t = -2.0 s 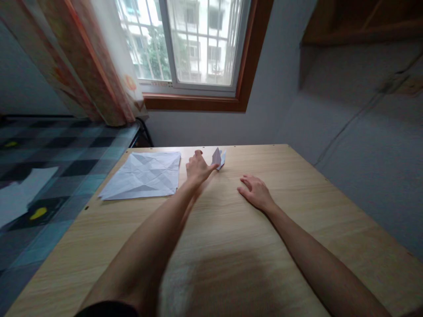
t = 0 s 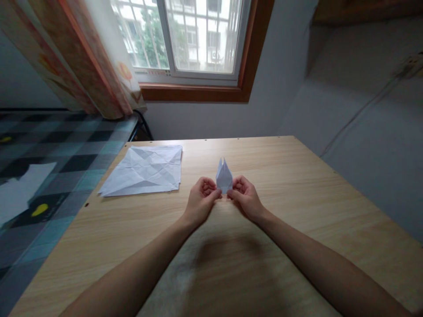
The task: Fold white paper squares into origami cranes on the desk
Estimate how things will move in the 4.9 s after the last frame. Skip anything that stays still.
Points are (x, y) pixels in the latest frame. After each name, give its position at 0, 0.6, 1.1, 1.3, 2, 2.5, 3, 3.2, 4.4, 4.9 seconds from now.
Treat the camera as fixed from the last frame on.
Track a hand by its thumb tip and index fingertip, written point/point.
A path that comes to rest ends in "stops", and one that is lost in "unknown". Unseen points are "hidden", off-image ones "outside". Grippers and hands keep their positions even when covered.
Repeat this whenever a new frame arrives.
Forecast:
white origami paper square: (224, 178) (226, 192) (223, 190) (225, 193) (204, 178) (224, 193) (224, 192) (225, 196) (222, 198) (226, 199)
left hand: (222, 191)/(214, 187) (218, 192)/(221, 194) (223, 194)/(220, 189) (226, 194)/(224, 192) (205, 176)/(207, 185) (223, 188)/(224, 199) (224, 194)/(218, 194) (229, 198)/(218, 198) (223, 190)/(217, 180) (233, 204)/(225, 187)
right hand: (227, 192)/(234, 187) (230, 187)/(229, 191) (225, 190)/(229, 188) (228, 188)/(230, 190) (222, 195)/(221, 199) (224, 193)/(225, 193) (223, 196)/(225, 195) (225, 198)/(230, 198) (225, 196)/(236, 197) (230, 199)/(231, 190)

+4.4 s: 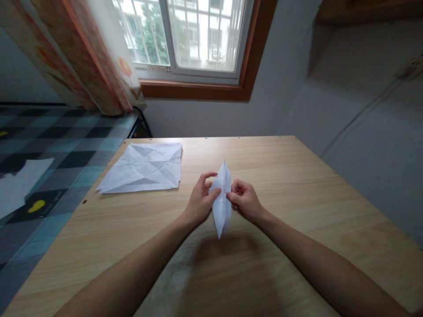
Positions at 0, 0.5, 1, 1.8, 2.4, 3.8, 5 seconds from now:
left hand: (224, 189)/(218, 179) (233, 203)/(226, 186) (222, 198)/(225, 184) (225, 195)/(220, 190) (227, 196)/(218, 192) (228, 198)/(217, 188) (222, 190)/(210, 183)
right hand: (225, 195)/(236, 196) (230, 198)/(231, 189) (232, 194)/(229, 182) (224, 197)/(230, 174) (228, 201)/(229, 173) (232, 206)/(224, 182) (228, 195)/(230, 181)

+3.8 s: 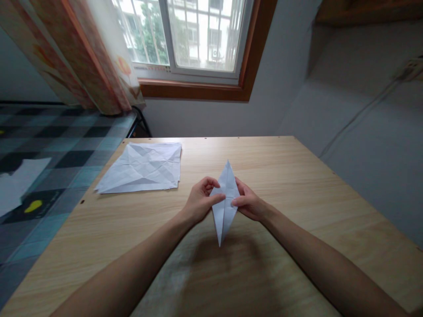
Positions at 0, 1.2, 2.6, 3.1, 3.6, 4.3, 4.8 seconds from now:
white origami paper square: (225, 200) (222, 195) (226, 191) (222, 185) (226, 181) (212, 182) (221, 183)
left hand: (227, 198)/(216, 189) (221, 190)/(209, 183) (222, 192)/(222, 186) (217, 184)/(213, 185) (223, 191)/(219, 178) (206, 175)/(207, 180) (208, 177)/(209, 180)
right hand: (231, 207)/(223, 182) (227, 195)/(230, 181) (231, 185)/(233, 180) (226, 193)/(224, 186) (230, 185)/(240, 195) (228, 189)/(245, 198) (242, 174)/(245, 178)

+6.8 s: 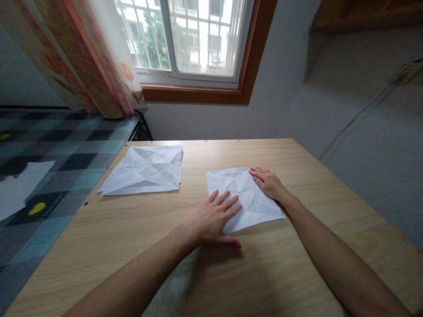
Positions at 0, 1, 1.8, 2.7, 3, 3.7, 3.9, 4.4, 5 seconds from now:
white origami paper square: (243, 197) hidden (149, 161) stops
right hand: (254, 178)/(247, 173) (267, 164)/(262, 169) (262, 169)/(261, 170) (279, 172)/(269, 145) (239, 243)/(228, 194) (236, 238)/(228, 197) (238, 213)/(234, 203) (240, 209)/(236, 206) (239, 210)/(235, 208)

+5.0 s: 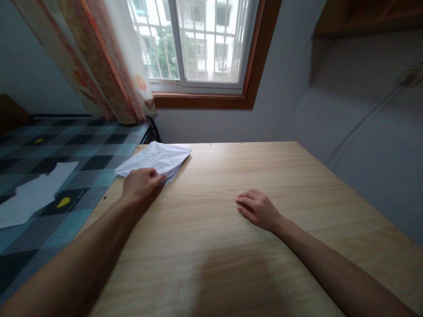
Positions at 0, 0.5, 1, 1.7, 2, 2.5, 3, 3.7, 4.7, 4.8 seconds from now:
white origami paper square: (156, 160) (185, 150) (225, 181) (220, 194) (220, 190) (223, 195) (223, 193) (224, 190) stops
left hand: (163, 175)/(158, 180) (189, 164)/(187, 165) (194, 173)/(190, 174) (220, 214)/(218, 192) (222, 215)/(214, 190) (219, 222)/(213, 196) (218, 221)/(210, 210) (192, 216)/(207, 189) (228, 198)/(229, 183) (225, 199)/(224, 181)
right hand: (239, 208)/(236, 206) (242, 200)/(239, 194) (264, 180)/(265, 168) (237, 196)/(240, 173) (216, 206)/(216, 183) (251, 188)/(247, 176) (253, 203)/(241, 189) (249, 195)/(248, 199) (245, 200)/(237, 188) (249, 197)/(241, 185)

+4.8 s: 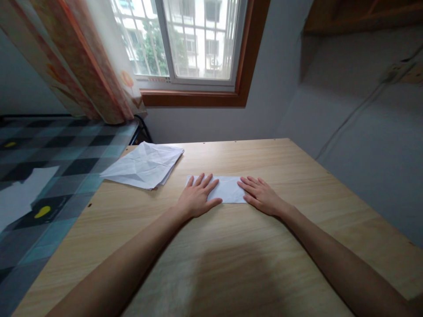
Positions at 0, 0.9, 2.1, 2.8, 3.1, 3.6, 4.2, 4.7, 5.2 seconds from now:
white origami paper square: (218, 189) (214, 193) (206, 191) (214, 194) (216, 200) (214, 190) (213, 190) (214, 190) (221, 179)
left hand: (221, 200)/(219, 181) (210, 201)/(216, 186) (214, 206)/(214, 196) (206, 179)/(201, 194) (205, 191)/(201, 191) (213, 202)/(217, 190) (213, 202)/(220, 192) (216, 207)/(218, 191) (211, 182)/(209, 191)
right hand: (244, 196)/(237, 184) (237, 196)/(230, 191) (234, 193)/(231, 191) (229, 206)/(219, 200) (229, 208)/(220, 207) (228, 202)/(233, 205) (229, 203)/(224, 202) (236, 201)/(236, 205) (234, 188)/(233, 170)

